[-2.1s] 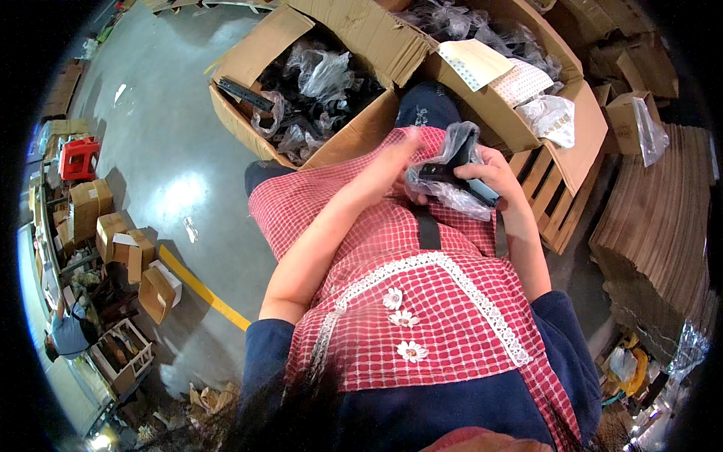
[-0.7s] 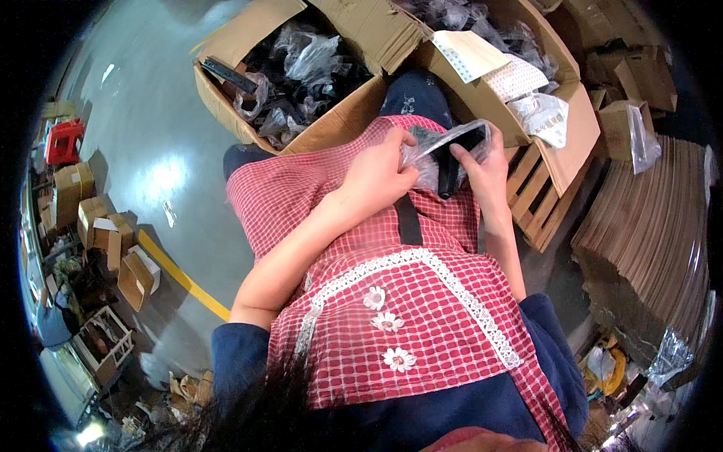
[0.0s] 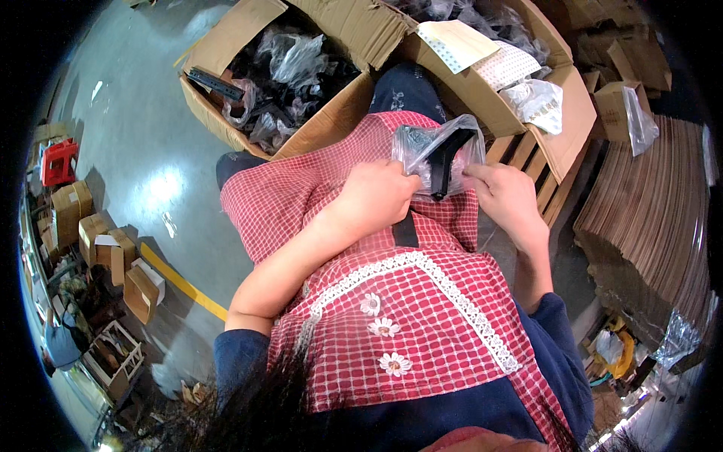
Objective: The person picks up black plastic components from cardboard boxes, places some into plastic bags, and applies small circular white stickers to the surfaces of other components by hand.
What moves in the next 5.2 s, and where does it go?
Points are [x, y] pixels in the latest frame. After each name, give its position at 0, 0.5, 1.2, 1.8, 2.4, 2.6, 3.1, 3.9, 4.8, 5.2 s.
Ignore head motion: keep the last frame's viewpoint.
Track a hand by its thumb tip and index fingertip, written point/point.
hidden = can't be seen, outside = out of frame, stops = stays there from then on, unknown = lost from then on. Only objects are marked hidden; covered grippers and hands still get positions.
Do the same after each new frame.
black plastic corner component: [444, 154] [436, 156] [438, 143] [439, 142] [440, 133] [443, 129] [453, 115] [447, 125] [403, 126] [384, 127]
clear plastic bag: [429, 155] [439, 154] [461, 149] [439, 129] [441, 116] [446, 113] [456, 138] [454, 135] [462, 167] [426, 156]
left hand: [404, 189]/[410, 185] [407, 191]/[411, 189] [436, 175]/[415, 173] [428, 159]/[415, 165] [427, 140]/[426, 131] [427, 127]/[439, 107] [436, 125]/[452, 95] [407, 125]/[421, 103] [460, 160]/[471, 128] [487, 159]/[517, 141]
right hand: [475, 180]/[472, 173] [493, 188]/[484, 176] [495, 193]/[492, 181] [446, 154]/[455, 150] [447, 152]/[455, 144] [452, 150]/[457, 143] [456, 141]/[461, 136] [507, 151]/[510, 143] [432, 163]/[421, 107] [446, 160]/[415, 98]

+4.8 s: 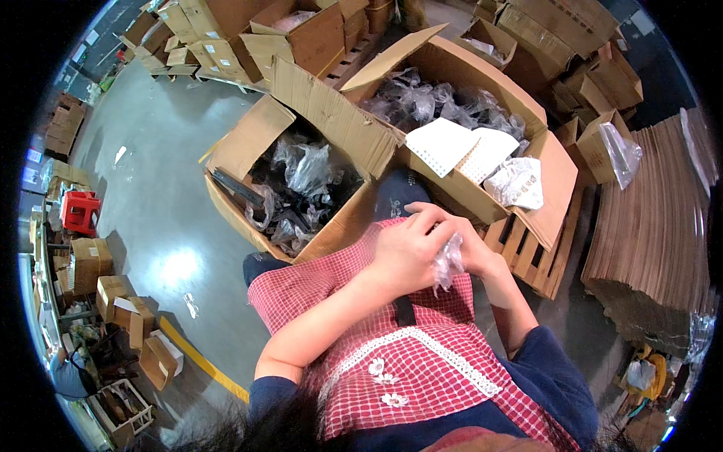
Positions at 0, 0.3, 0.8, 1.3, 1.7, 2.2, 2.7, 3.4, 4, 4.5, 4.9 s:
black plastic corner component: [397, 234] [383, 237] [483, 77] hidden hidden hidden hidden hidden hidden hidden hidden
clear plastic bag: [447, 258] [415, 255] [476, 76] hidden hidden hidden hidden hidden hidden hidden hidden
black three-armed plastic component: hidden hidden hidden hidden hidden hidden hidden [340, 167] [385, 174] [341, 218] [322, 237]
clear plastic bag: [308, 167] [308, 167] [308, 167] [308, 167] [308, 167] [308, 167] [308, 167] [308, 191] [309, 218] [254, 247] [254, 247]
left hand: [445, 253]/[450, 226] [460, 250]/[479, 232] [400, 219]/[411, 203] [337, 239]/[330, 221] [335, 247]/[324, 231] [292, 245]/[278, 232] [300, 247]/[298, 240] [290, 232]/[287, 231] [288, 235]/[281, 227] [341, 236]/[333, 206] [314, 221]/[322, 215]
right hand: [424, 258]/[413, 214] [431, 256]/[405, 211] [511, 78]/[504, 68] [433, 48]/[428, 45] [449, 57]/[446, 55] [469, 84]/[464, 72] [325, 208]/[324, 200] [356, 173]/[349, 157] [395, 184]/[397, 184] [358, 229]/[361, 237] [356, 218]/[361, 221]

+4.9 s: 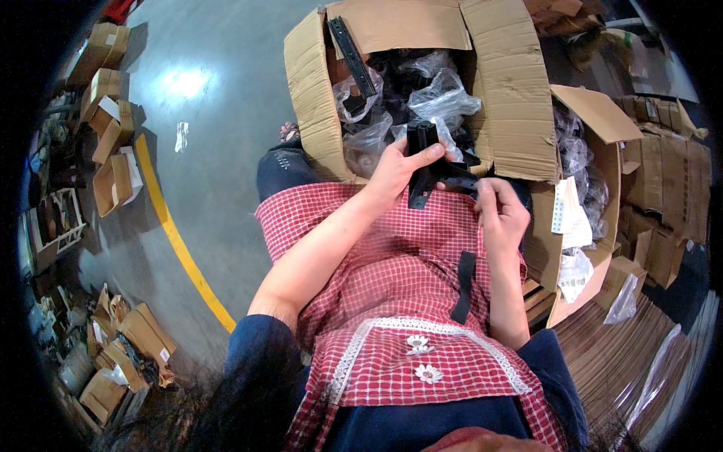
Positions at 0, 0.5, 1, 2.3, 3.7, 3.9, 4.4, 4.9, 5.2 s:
black three-armed plastic component: [429, 165] [435, 170] [444, 178] [420, 169] [419, 168] [418, 168] [445, 175] [437, 172] [432, 168]
left hand: [439, 146]/[442, 145] [418, 128]/[440, 146] [421, 134]/[443, 161] [407, 121]/[438, 157] [411, 130]/[437, 164] [416, 131]/[441, 157] [432, 150]/[447, 159] [426, 142]/[448, 148] [441, 161]/[451, 151]
right hand: [483, 181]/[478, 184] [489, 173]/[488, 168] [499, 161]/[498, 153] [462, 189]/[457, 172] [428, 195]/[426, 186] [432, 200]/[433, 193] [464, 195]/[465, 185] [463, 202]/[450, 181] [448, 193]/[437, 182]

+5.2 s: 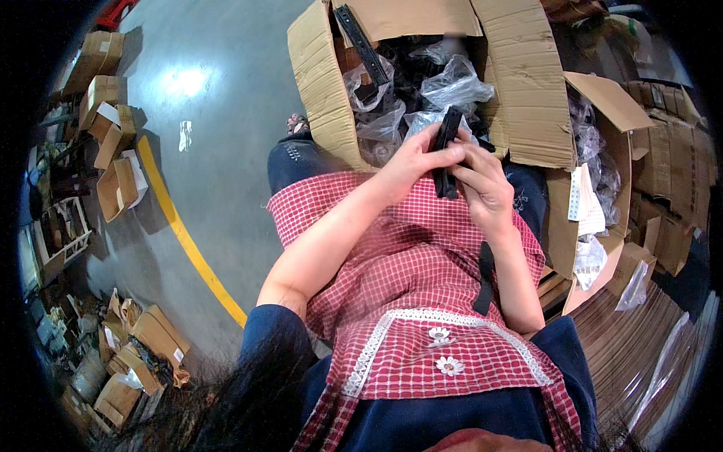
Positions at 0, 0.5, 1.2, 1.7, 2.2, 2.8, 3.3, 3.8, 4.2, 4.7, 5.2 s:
black three-armed plastic component: [446, 153] [434, 142] [360, 96] [376, 123] [414, 148] [457, 219] [456, 239] [458, 240] [468, 231] [476, 212] [479, 206]
black angled plastic component: hidden hidden hidden [467, 136] [511, 157] [519, 202] [486, 237] stops
left hand: [456, 145]/[465, 134] [416, 146]/[432, 128] [362, 95]/[360, 80] [384, 128]/[390, 111] [404, 159]/[417, 134] [474, 195]/[474, 197] [480, 230]/[474, 223] [479, 237]/[469, 226] [487, 234]/[476, 227] [492, 224]/[479, 218] [493, 221]/[481, 217]
right hand: [463, 179]/[451, 167] [500, 157]/[497, 141] [465, 160]/[462, 142] [481, 144]/[482, 140] [516, 180]/[511, 169] [533, 237]/[548, 216] [551, 210]/[553, 177] [569, 153]/[569, 145] [576, 117]/[573, 110] [567, 100]/[579, 85] [576, 105]/[583, 95]

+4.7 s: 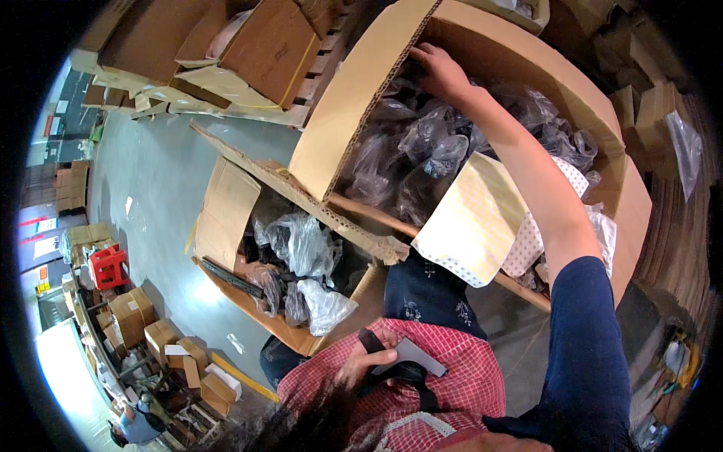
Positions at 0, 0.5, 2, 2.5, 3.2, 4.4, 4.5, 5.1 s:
black three-armed plastic component: [375, 353] [373, 347] [371, 342] stops
left hand: [395, 355]/[395, 343] [394, 351]/[394, 344] [388, 352]/[391, 334] [378, 351]/[380, 332] [386, 347]/[389, 339] stops
right hand: [418, 74]/[403, 46] [427, 69]/[418, 48] [426, 86]/[410, 71] [431, 90]/[420, 70] [416, 92]/[414, 71] [401, 105]/[407, 73] [401, 106]/[407, 72] [422, 91]/[431, 63]

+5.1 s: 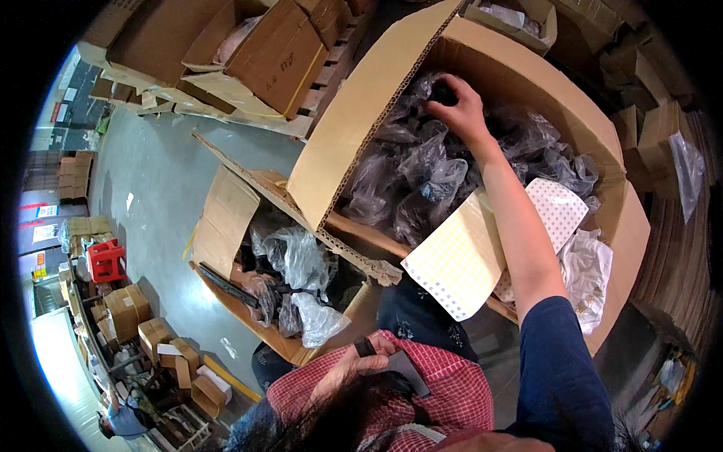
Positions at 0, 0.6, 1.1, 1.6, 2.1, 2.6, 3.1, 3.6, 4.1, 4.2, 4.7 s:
black component in clear bag: [427, 95] [427, 103] [425, 107] [424, 102] [429, 103] [437, 97] [472, 80] [487, 98] [491, 123] [491, 124] [484, 123]
right hand: [426, 107]/[436, 78] [438, 123]/[429, 90] [427, 86]/[423, 99] [431, 89]/[419, 77] [435, 133]/[424, 83] [440, 107]/[437, 84] [471, 89]/[474, 64] [486, 92]/[486, 79] [499, 112]/[485, 96] [498, 112]/[484, 96] [488, 110]/[481, 97]

